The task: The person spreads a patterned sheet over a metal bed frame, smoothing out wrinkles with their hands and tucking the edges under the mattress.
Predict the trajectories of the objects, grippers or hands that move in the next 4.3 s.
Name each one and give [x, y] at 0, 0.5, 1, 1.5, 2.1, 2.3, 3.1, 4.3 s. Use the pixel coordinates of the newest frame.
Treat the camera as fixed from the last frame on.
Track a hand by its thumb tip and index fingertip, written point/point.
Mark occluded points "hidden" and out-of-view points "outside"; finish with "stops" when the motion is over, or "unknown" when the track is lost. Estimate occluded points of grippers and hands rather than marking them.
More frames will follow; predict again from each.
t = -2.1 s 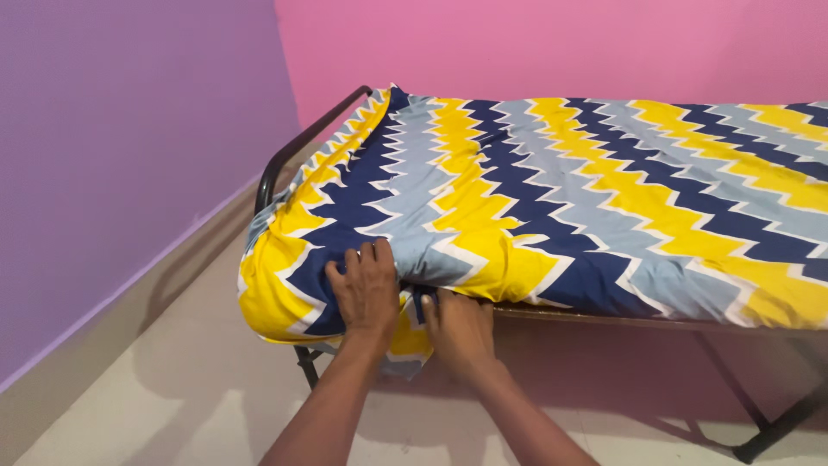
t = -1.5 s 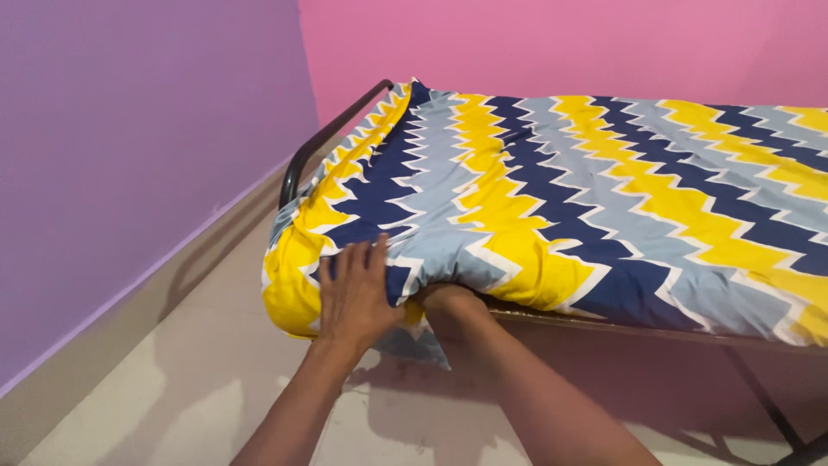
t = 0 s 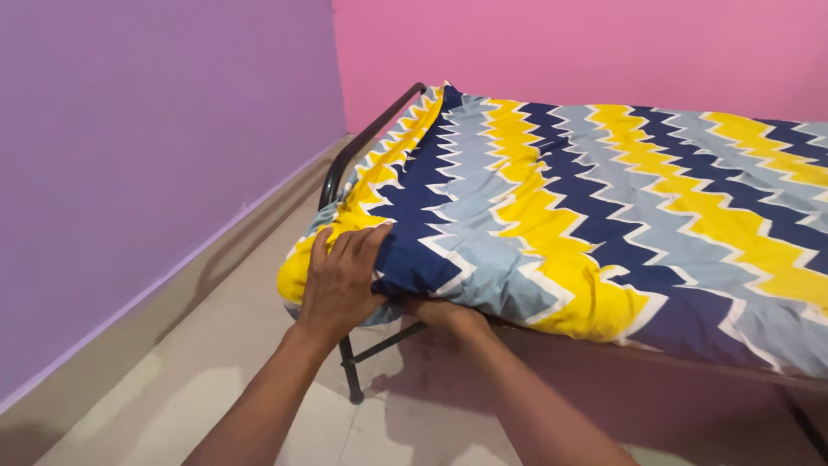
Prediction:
yellow, navy and grey zigzag bed sheet: [647, 214] [638, 211] [646, 215] [651, 218] [646, 219] [644, 213] [660, 203] [667, 193]
left hand: [388, 289]/[389, 226] [308, 226]/[311, 186] [324, 256]/[281, 240] [298, 218]/[313, 205] [274, 200]/[330, 187] [294, 215]/[334, 214] [336, 237]/[262, 234] [392, 248]/[380, 229]
right hand: [400, 299]/[407, 284] [403, 290]/[416, 276] [403, 288]/[418, 274] [395, 301]/[405, 279] [400, 296]/[409, 281] [399, 294]/[408, 278] [390, 297]/[400, 274] [598, 273]/[613, 266]

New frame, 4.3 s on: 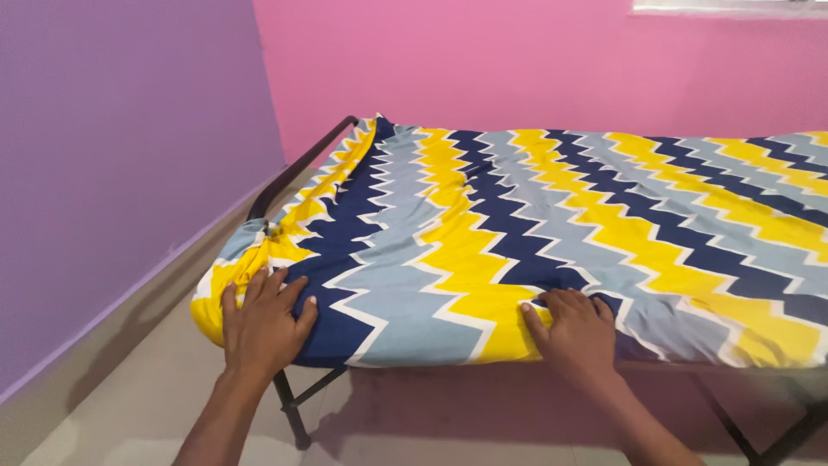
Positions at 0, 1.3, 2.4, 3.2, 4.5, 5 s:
yellow, navy and grey zigzag bed sheet: [582, 228] [647, 238] [706, 231] [696, 232] [677, 234] [699, 238]
left hand: [316, 300]/[305, 278] [425, 310]/[422, 298] [576, 310]/[558, 292] [573, 310]/[554, 292] [563, 309]/[543, 289] [666, 322]/[651, 299]
right hand: [528, 309]/[543, 300] [604, 315]/[613, 308] [792, 320]/[787, 315] [722, 325]/[729, 308] [643, 320]/[648, 295] [703, 320]/[708, 305]

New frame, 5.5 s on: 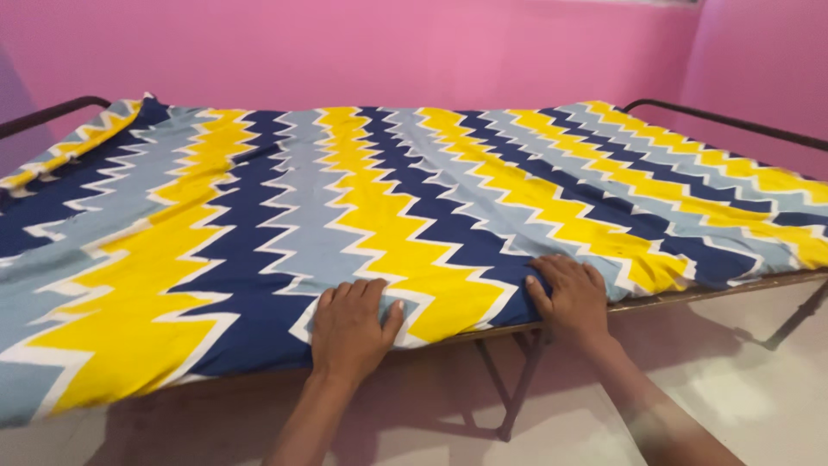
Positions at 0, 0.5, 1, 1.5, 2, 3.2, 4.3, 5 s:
yellow, navy and grey zigzag bed sheet: [420, 207] [437, 208] [445, 206] [455, 214] [436, 207] [456, 214] [449, 206] [449, 208]
left hand: [398, 305]/[382, 287] [397, 303]/[385, 285] [396, 303]/[385, 286] [397, 300]/[386, 283] [393, 301]/[379, 284] [389, 313]/[375, 293] [429, 273]/[410, 271] [430, 275]/[412, 275]
right hand: [530, 281]/[535, 263] [532, 283]/[535, 268] [533, 286]/[538, 268] [533, 286]/[538, 268] [526, 280]/[530, 261] [478, 299]/[477, 275] [555, 278]/[572, 268] [639, 293]/[643, 283]

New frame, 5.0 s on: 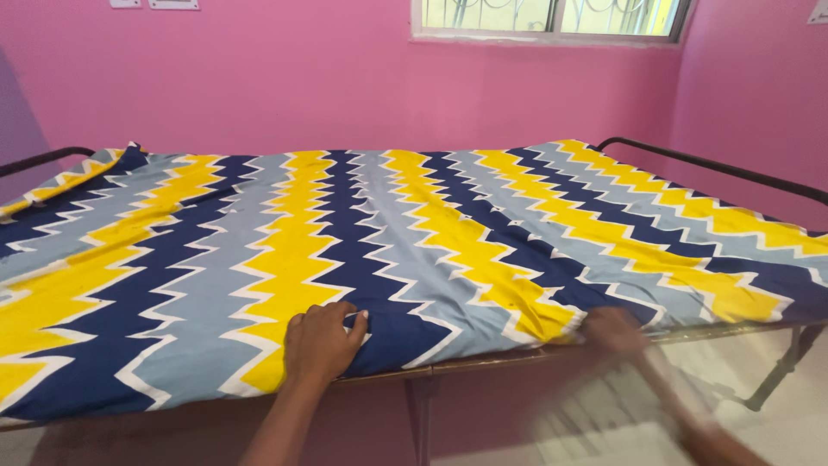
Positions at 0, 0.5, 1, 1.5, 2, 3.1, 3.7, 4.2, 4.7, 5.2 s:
yellow, navy and grey zigzag bed sheet: [395, 249] [400, 249] [396, 251] [386, 248] [400, 249] [413, 254] [391, 264] [393, 268] [391, 254] [386, 256]
left hand: [366, 317]/[352, 315] [358, 318]/[344, 315] [357, 318]/[342, 314] [361, 317]/[347, 314] [355, 319]/[343, 316] [332, 339]/[323, 327] [397, 346]/[391, 331] [429, 331]/[414, 332] [441, 317]/[431, 324] [439, 317]/[431, 323]
right hand: [597, 344]/[601, 334] [539, 318]/[548, 314] [560, 304]/[568, 306] [587, 302]/[604, 314] [587, 303]/[608, 318] [549, 325]/[560, 304] [456, 346]/[469, 332] [461, 343]/[466, 331] [618, 308]/[637, 316] [642, 312]/[667, 327]

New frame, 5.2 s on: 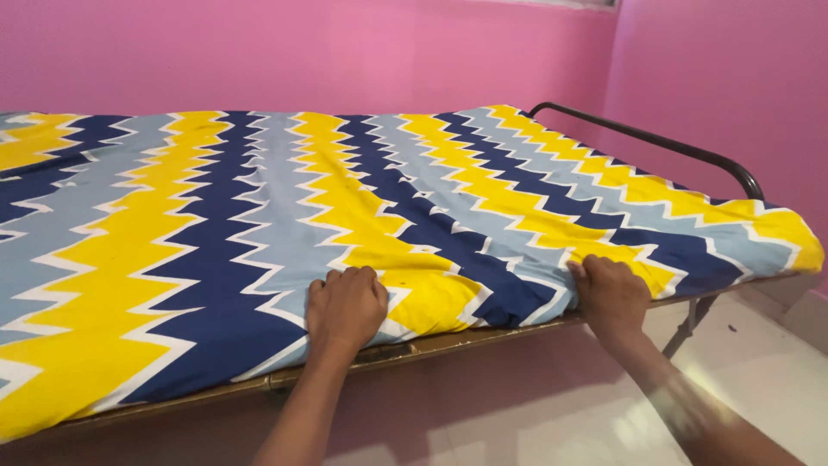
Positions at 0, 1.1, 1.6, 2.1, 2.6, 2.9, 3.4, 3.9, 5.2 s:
yellow, navy and grey zigzag bed sheet: [317, 223] [318, 225] [309, 228] [294, 233] [309, 232] [322, 230] [360, 230] [367, 218] [375, 214]
left hand: [376, 283]/[368, 289] [376, 286]/[370, 290] [376, 290]/[369, 290] [384, 292]/[373, 293] [397, 293]/[387, 292] [398, 294]/[387, 292] [406, 280]/[405, 275] [486, 259]/[468, 254] [459, 263]/[443, 258]
right hand: [568, 265]/[589, 278] [430, 285]/[423, 268] [507, 257]/[515, 260] [436, 293]/[443, 274] [452, 295]/[459, 276] [452, 298]/[459, 276] [450, 290]/[459, 267] [554, 218]/[555, 212] [590, 220]/[599, 226]

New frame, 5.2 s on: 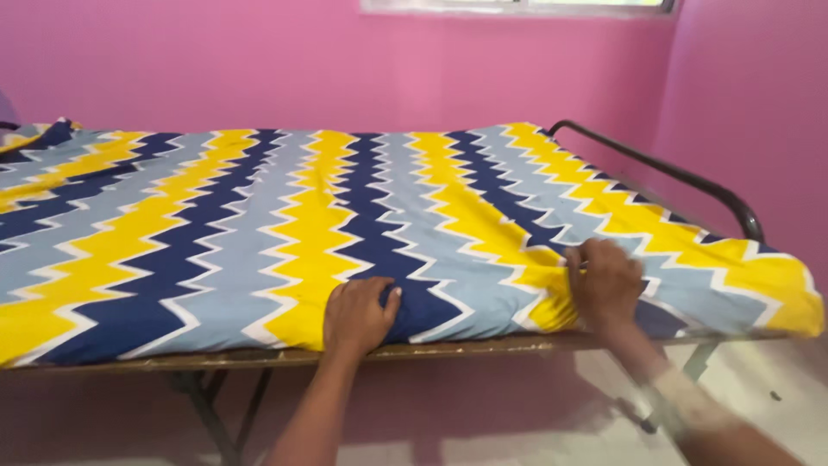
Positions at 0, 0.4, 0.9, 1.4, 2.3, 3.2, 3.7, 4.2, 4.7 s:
yellow, navy and grey zigzag bed sheet: [310, 233] [314, 231] [316, 232] [315, 234] [342, 230] [364, 230] [362, 231] [369, 230] [369, 231]
left hand: [397, 291]/[388, 283] [397, 287]/[389, 279] [401, 286]/[392, 278] [401, 287]/[392, 279] [552, 284]/[534, 284] [557, 289]/[541, 277] [555, 293]/[536, 280] [550, 291]/[538, 279] [560, 294]/[539, 276]
right hand: [568, 254]/[582, 263] [534, 328]/[551, 309] [567, 314]/[573, 307] [433, 316]/[439, 288] [561, 282]/[562, 264] [690, 276]/[696, 276] [737, 256]/[751, 260] [571, 333]/[562, 273] [655, 317]/[655, 260]

